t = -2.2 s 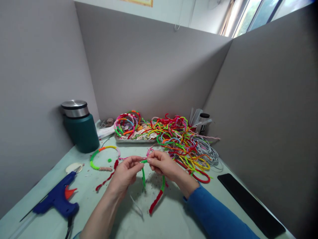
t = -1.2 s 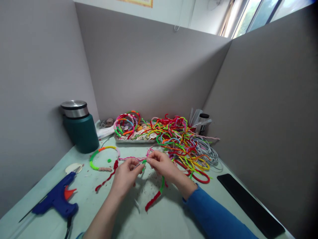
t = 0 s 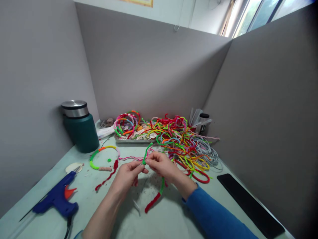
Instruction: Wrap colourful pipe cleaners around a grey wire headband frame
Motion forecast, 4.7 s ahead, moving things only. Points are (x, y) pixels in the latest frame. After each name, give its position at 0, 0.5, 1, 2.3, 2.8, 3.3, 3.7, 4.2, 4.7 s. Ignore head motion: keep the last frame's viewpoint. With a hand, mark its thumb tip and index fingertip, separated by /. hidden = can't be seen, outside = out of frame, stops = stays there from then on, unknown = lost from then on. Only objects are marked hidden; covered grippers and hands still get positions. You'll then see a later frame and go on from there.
green pipe cleaner: (146, 153) (145, 149) (142, 151) (144, 175) (144, 166) (140, 154) (143, 153) (141, 150) (144, 153)
left hand: (147, 164)/(148, 167) (146, 162)/(146, 165) (147, 164)/(145, 162) (147, 165)/(143, 164) (146, 164)/(143, 162) (141, 165)/(141, 156) (142, 162)/(140, 153) (142, 158)/(142, 161) (146, 164)/(144, 161)

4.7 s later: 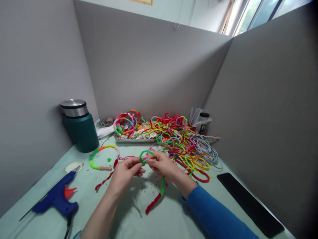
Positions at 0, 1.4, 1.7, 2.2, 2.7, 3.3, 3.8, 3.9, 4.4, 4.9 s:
green pipe cleaner: (143, 153) (145, 173) (141, 174) (142, 166) (140, 167) (143, 164) (142, 164) (142, 164) (140, 157) (141, 155)
left hand: (145, 163)/(143, 161) (145, 162)/(140, 164) (146, 164)/(142, 162) (143, 164)/(142, 160) (141, 158)/(139, 162) (141, 157)/(142, 163) (142, 162)/(142, 159) (143, 161)/(143, 159) (145, 162)/(143, 157) (145, 164)/(144, 162)

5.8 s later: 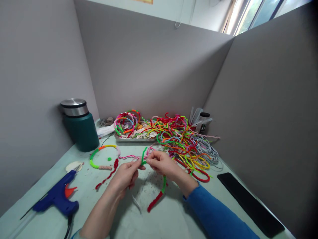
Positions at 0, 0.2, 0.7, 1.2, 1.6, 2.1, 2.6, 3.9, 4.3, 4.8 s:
green pipe cleaner: (143, 157) (147, 165) (142, 169) (144, 161) (142, 160) (145, 164) (142, 157) (142, 158) (147, 165) (144, 172)
left hand: (143, 157)/(144, 168) (146, 161)/(142, 170) (145, 164)/(144, 169) (143, 161)/(144, 158) (145, 161)/(144, 155) (142, 157)/(144, 166) (144, 161)/(145, 163) (144, 157)/(140, 166) (145, 162)/(140, 167) (145, 168)/(143, 165)
right hand: (146, 160)/(150, 162) (147, 160)/(150, 162) (146, 159)/(150, 162) (146, 158)/(150, 161) (145, 161)/(145, 162) (147, 160)/(148, 162) (146, 162)/(147, 164) stops

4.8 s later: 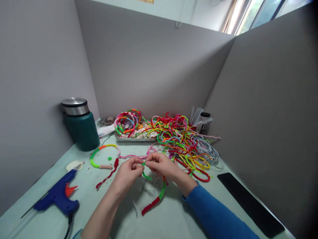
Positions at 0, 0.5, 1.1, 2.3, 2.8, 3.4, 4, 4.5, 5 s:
green pipe cleaner: (144, 172) (144, 167) (144, 162) (142, 157) (142, 160) (143, 165) (143, 163) (143, 160) (143, 160)
left hand: (145, 167)/(143, 164) (144, 166)/(144, 166) (145, 163)/(142, 160) (145, 162)/(145, 160) (142, 157)/(142, 161) (145, 164)/(142, 166) (144, 164)/(143, 163) (145, 162)/(140, 158) (145, 160)/(144, 162)

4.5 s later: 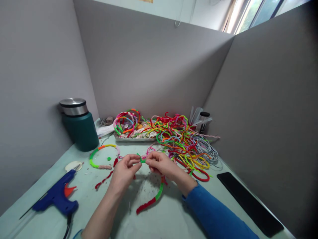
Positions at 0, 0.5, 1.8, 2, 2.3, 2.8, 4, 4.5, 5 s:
left hand: (144, 162)/(139, 158) (144, 160)/(143, 162) (142, 157)/(141, 167) (142, 158)/(140, 167) (145, 162)/(141, 167) (144, 163)/(143, 167) (141, 157)/(140, 163) (141, 157)/(141, 160) (139, 156)/(140, 157)

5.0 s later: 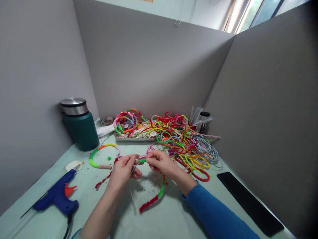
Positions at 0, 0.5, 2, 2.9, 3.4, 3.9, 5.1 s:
left hand: (140, 155)/(141, 157) (143, 158)/(138, 168) (140, 155)/(141, 168) (141, 162)/(140, 164) (142, 161)/(138, 164) (142, 161)/(143, 161) (139, 164)/(142, 166)

